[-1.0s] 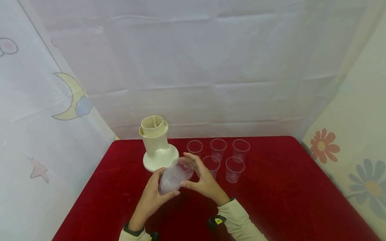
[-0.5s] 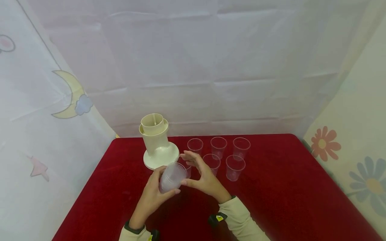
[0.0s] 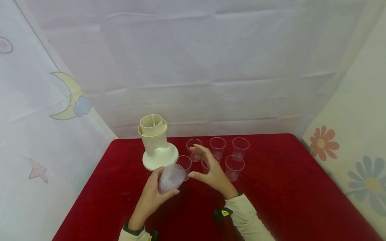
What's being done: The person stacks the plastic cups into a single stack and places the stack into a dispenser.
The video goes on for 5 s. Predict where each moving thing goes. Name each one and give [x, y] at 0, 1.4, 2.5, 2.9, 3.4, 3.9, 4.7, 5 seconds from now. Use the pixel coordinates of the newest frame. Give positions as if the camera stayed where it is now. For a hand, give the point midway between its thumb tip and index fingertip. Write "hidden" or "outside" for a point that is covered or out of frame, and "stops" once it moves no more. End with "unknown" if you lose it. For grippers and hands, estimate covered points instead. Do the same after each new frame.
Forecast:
right hand: [195, 160] [224, 146] [243, 146] [244, 147] [241, 152] [240, 156] [238, 162] [237, 164]

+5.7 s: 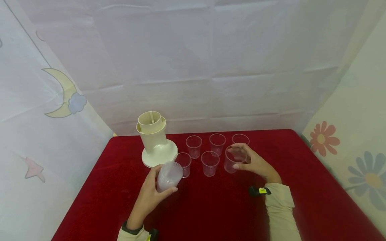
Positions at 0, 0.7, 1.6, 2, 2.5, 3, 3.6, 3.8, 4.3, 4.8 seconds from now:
clear plastic cup: [234, 159] [233, 153] [230, 151] [226, 152] [221, 152] [217, 153] [208, 155] [204, 157] [191, 164] [185, 167]
right hand: [238, 157] [236, 152] [233, 151] [230, 151] [224, 152] [220, 153] [212, 155] [207, 156] [194, 162] [188, 167]

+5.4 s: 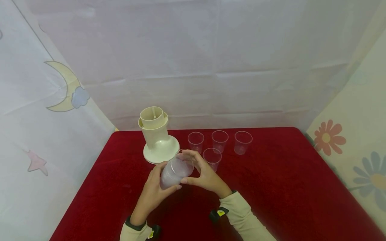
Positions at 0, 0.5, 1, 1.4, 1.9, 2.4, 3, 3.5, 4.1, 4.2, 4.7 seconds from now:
right hand: [185, 167] [187, 165] [192, 161] [196, 158] [207, 151] [216, 148] [219, 148] [219, 149] [219, 151] stops

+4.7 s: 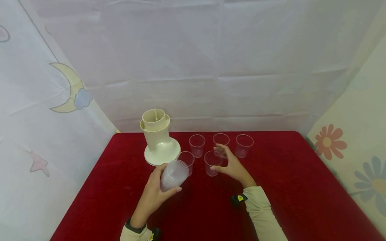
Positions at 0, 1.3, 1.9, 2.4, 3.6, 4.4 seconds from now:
clear plastic cup: [212, 163] [213, 162] [213, 157] [214, 155] [214, 153] [209, 156]

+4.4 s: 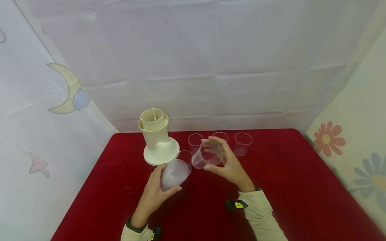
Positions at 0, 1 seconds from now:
clear plastic cup: [207, 155] [194, 162]
right hand: [211, 153] [198, 160]

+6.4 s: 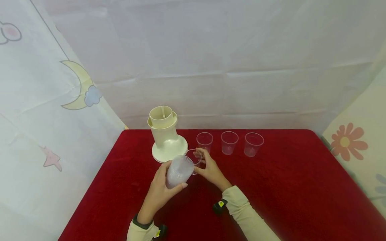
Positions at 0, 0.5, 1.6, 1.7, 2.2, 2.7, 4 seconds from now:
clear plastic cup: [194, 161] [196, 159] [209, 148] [210, 148] [213, 146] [203, 153] [187, 171]
right hand: [197, 159] [200, 156] [215, 146] [216, 145] [221, 142] [211, 150] [192, 167]

